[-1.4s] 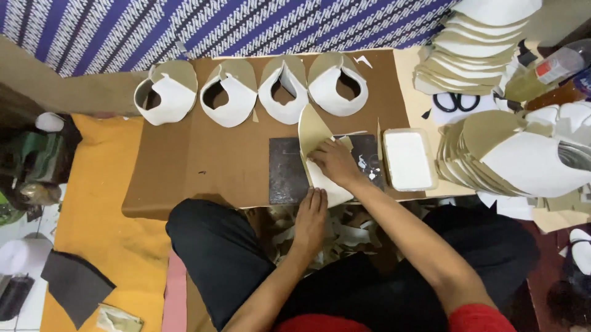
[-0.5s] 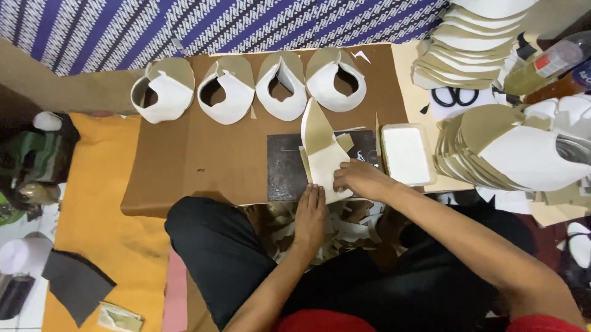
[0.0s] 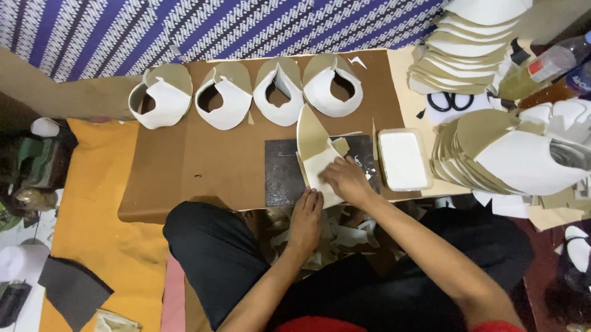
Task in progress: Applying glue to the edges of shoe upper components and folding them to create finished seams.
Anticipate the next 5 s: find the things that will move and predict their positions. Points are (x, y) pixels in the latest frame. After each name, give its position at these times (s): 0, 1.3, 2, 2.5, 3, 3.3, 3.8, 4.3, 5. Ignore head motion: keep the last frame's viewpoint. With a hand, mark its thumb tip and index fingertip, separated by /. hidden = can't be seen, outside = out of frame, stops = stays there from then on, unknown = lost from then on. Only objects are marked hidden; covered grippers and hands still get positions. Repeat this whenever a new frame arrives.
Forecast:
small glue sponge: (323, 179) (332, 186) (339, 178) (348, 189) (347, 207) (348, 208) (341, 177) (320, 178) (313, 165)
right hand: (324, 180)/(325, 181) (337, 184)/(332, 187) (333, 181)/(334, 179) (348, 192)/(346, 186) (347, 211)/(347, 207) (347, 211)/(348, 208) (341, 174)/(338, 174) (322, 180)/(320, 177) (314, 167)/(312, 165)

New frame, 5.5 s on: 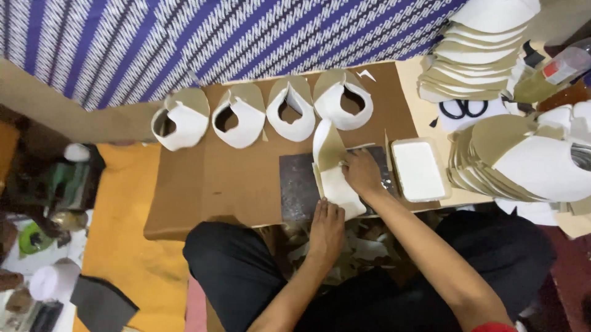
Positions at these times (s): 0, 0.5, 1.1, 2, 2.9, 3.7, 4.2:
white and tan shoe upper: (333, 171) (334, 171) (334, 171) (333, 171) (335, 171) (333, 169) (318, 169)
small glue sponge: (343, 163) (349, 159) (353, 158) (362, 221) (367, 212) (363, 214) (353, 213)
left hand: (339, 221)/(337, 210) (337, 221)/(337, 210) (336, 221)/(335, 210) (333, 220)/(332, 206) (335, 222)/(334, 206) (329, 190)/(315, 187) (330, 171)/(316, 162)
right hand: (342, 165)/(345, 162) (347, 161)/(349, 158) (354, 167)/(357, 161) (367, 222)/(360, 224) (363, 212)/(364, 208) (363, 217)/(361, 206) (354, 217)/(350, 207)

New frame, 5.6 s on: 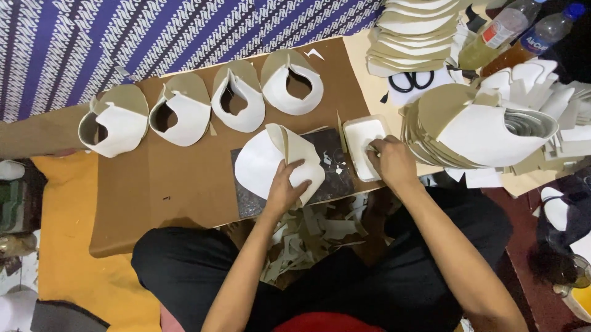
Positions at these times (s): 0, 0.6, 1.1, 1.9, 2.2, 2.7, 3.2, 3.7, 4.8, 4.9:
white and tan shoe upper: (279, 162) (278, 162) (278, 164) (279, 163) (278, 163) (278, 169) (277, 190) (288, 181) (292, 184) (293, 185)
small glue sponge: (372, 148) (323, 166) (317, 169) (319, 175) (320, 178) (311, 193) (301, 193) (308, 181) (311, 181) (320, 177)
left hand: (311, 184)/(304, 162) (311, 180)/(302, 158) (311, 182)/(302, 159) (310, 181)/(301, 159) (310, 180)/(301, 158) (258, 161)/(252, 141) (260, 167)/(271, 167) (282, 158)/(272, 158) (291, 159)/(298, 142) (299, 160)/(296, 143)
right hand: (372, 154)/(371, 148) (323, 169)/(325, 163) (319, 168)/(315, 168) (317, 153)/(317, 150) (321, 177)/(320, 179) (313, 196)/(308, 187) (302, 194)/(299, 186) (308, 183)/(307, 176) (310, 180)/(313, 176) (324, 176)/(324, 171)

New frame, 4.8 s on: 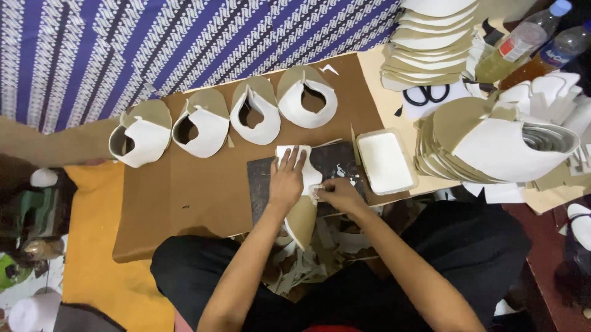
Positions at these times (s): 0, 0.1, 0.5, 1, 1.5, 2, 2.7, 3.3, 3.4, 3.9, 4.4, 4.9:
small glue sponge: (318, 192) (327, 188) (380, 150) (389, 157) (376, 179) (299, 149) (287, 161) (307, 190) (312, 192) (315, 183) (308, 184) (300, 156)
left hand: (298, 170)/(306, 152) (306, 171)/(304, 154) (305, 175)/(296, 157) (314, 189)/(292, 166) (312, 203)/(285, 163) (309, 204)/(280, 165) (300, 203)/(278, 166) stops
right hand: (317, 191)/(321, 187) (331, 188)/(331, 182) (384, 156)/(383, 146) (387, 161)/(390, 155) (371, 185)/(374, 174) (295, 149)/(298, 147) (288, 163)/(285, 158) (311, 192)/(306, 187) (316, 195)/(312, 190) (319, 187)/(316, 180) (311, 189)/(307, 186) (299, 155)/(298, 156)

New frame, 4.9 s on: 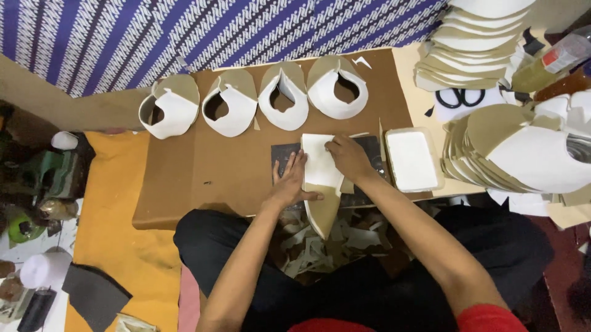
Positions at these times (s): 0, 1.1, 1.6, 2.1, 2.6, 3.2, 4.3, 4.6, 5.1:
small glue sponge: (329, 148) (319, 149) (314, 181) (336, 188) (352, 152) (325, 164) (337, 149) (339, 149) (344, 161)
right hand: (329, 147)/(326, 147) (320, 150)/(319, 150) (317, 184)/(314, 180) (340, 191)/(334, 186) (355, 155)/(353, 148) (325, 165)/(323, 162) (332, 149)/(334, 146) (336, 152)/(339, 146) (345, 163)/(343, 156)

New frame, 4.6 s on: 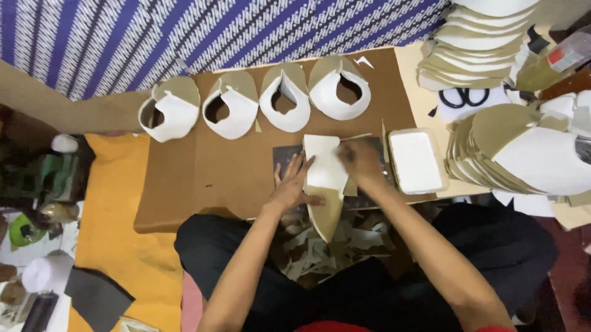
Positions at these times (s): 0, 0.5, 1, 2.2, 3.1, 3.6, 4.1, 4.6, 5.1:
white and tan shoe upper: (325, 186) (325, 187) (324, 187) (324, 186) (323, 187) (323, 186) (326, 184) (324, 180) (319, 169)
small glue sponge: (343, 152) (347, 164) (337, 187) (342, 123) (342, 176) (346, 173) (350, 156) (336, 137) (358, 174)
left hand: (323, 204)/(313, 157) (323, 204)/(314, 158) (321, 204)/(313, 158) (323, 201)/(309, 156) (323, 201)/(311, 155) (322, 202)/(310, 156) (326, 199)/(311, 153) (316, 139)/(311, 148) (313, 196)/(315, 178)
right hand: (339, 155)/(343, 149) (349, 166)/(347, 160) (339, 190)/(335, 184) (342, 122)/(342, 118) (346, 178)/(341, 171) (350, 177)/(347, 169) (353, 158)/(353, 155) (338, 137)/(342, 139) (364, 170)/(360, 179)

